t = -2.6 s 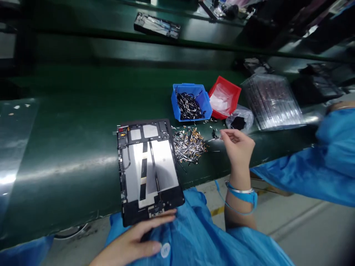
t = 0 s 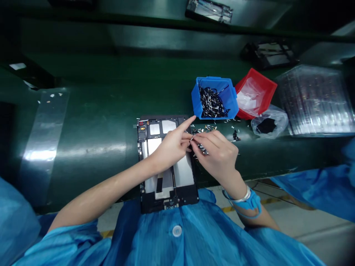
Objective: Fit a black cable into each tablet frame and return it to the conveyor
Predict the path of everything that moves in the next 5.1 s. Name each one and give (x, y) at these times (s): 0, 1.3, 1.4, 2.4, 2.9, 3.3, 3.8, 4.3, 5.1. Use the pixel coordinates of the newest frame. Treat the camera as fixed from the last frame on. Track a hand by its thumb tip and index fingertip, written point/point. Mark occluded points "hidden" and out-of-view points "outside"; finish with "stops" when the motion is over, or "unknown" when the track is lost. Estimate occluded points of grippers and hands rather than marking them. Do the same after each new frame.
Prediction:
black tablet frame with silver panel: (166, 164) (166, 164) (166, 164) (161, 160) (160, 159) (159, 159) (161, 157) (161, 159) (176, 166)
thin black cable: (192, 138) (186, 142) (182, 143) (137, 162) (139, 161) (140, 159) (143, 157) (142, 157) (163, 156)
left hand: (189, 144)/(196, 117) (188, 152)/(188, 119) (183, 154)/(181, 120) (128, 181)/(141, 168) (129, 178)/(143, 168) (131, 180)/(143, 166) (144, 185)/(148, 165) (145, 185)/(148, 164) (136, 194)/(132, 168)
right hand: (194, 140)/(192, 141) (191, 144)/(186, 146) (188, 145)/(181, 148) (146, 152)/(145, 148) (148, 146)/(148, 148) (149, 145)/(149, 145) (153, 142)/(150, 140) (152, 153)/(149, 143) (194, 168)/(193, 148)

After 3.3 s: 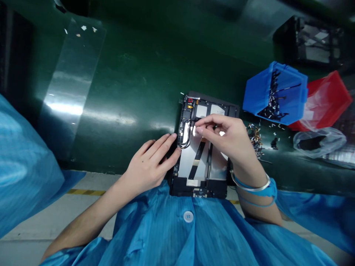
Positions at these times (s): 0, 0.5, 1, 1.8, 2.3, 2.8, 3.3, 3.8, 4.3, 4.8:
black tablet frame with silver panel: (203, 146) (203, 145) (204, 147) (252, 164) (260, 27) outside stops
thin black cable: (188, 142) (189, 140) (190, 140) (284, 154) outside outside stops
left hand: (165, 160)/(180, 149) (178, 169)/(185, 148) (180, 170)/(185, 148) (175, 177)/(170, 148) (170, 50)/(180, 31) (198, 12)/outside (278, 146)/(262, 152) (272, 132)/(263, 138) (282, 141)/(270, 149) (278, 137)/(269, 144)
right hand: (196, 128)/(194, 127) (202, 125)/(198, 122) (195, 138)/(191, 126) (248, 168)/(249, 146) (269, 140)/(263, 140) (264, 129)/(257, 132) (279, 151)/(278, 150) (286, 136)/(275, 139) (285, 140)/(286, 144) (271, 147)/(279, 138)

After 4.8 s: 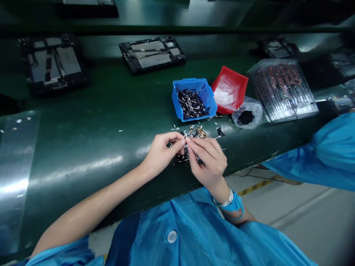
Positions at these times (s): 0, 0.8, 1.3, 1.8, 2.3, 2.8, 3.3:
left hand: (188, 140)/(187, 147) (162, 114)/(164, 119) (169, 119)/(171, 125) (170, 125)/(173, 129) (180, 134)/(179, 140) (183, 138)/(182, 146) (182, 136)/(184, 142)
right hand: (191, 148)/(183, 143) (190, 137)/(188, 140) (181, 140)/(180, 145) (177, 145)/(176, 148) (187, 135)/(187, 138) (185, 137)/(182, 139) (184, 141)/(176, 135)

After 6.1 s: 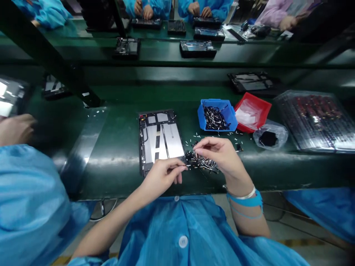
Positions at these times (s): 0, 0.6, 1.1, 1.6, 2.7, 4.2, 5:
black tablet frame with silver panel: (161, 142) (161, 142) (161, 142) (161, 142) (163, 157) (161, 154) (157, 155)
thin black cable: (190, 157) (166, 144) (153, 142) (162, 137) (120, 149) (128, 151) (129, 152)
left hand: (186, 167)/(188, 170) (179, 157)/(188, 153) (175, 156)/(179, 138) (173, 157)/(174, 137) (137, 171)/(139, 161) (154, 178)/(153, 163) (152, 179)/(150, 163)
right hand: (194, 149)/(194, 148) (188, 147)/(182, 148) (175, 155)/(171, 156) (187, 147)/(180, 141) (148, 150)/(147, 146) (149, 149)/(152, 150) (158, 152)/(154, 144)

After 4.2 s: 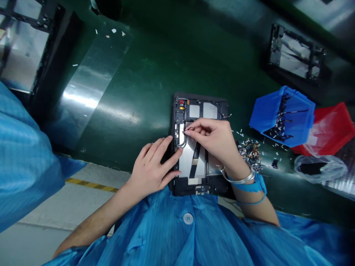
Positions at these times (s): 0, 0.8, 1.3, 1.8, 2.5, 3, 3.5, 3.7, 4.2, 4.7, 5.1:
black tablet frame with silver panel: (200, 145) (204, 150) (236, 156) (238, 75) outside stops
thin black cable: (184, 142) (197, 152) (245, 141) (259, 55) hidden hidden hidden hidden hidden hidden hidden
thin black cable: hidden hidden hidden (274, 136) (303, 131) (339, 135) (341, 125) (340, 130) (267, 140) (269, 135) (276, 136)
left hand: (179, 169)/(182, 150) (176, 169)/(181, 149) (184, 174)/(174, 143) unknown
right hand: (184, 131)/(186, 132) (197, 141)/(193, 125) (236, 150)/(235, 133) (277, 137)/(274, 137) (306, 130)/(295, 134) (341, 132)/(329, 135) (349, 125)/(338, 130) (354, 128)/(338, 133) (269, 149)/(263, 138) (276, 138)/(260, 138) (290, 140)/(274, 135)

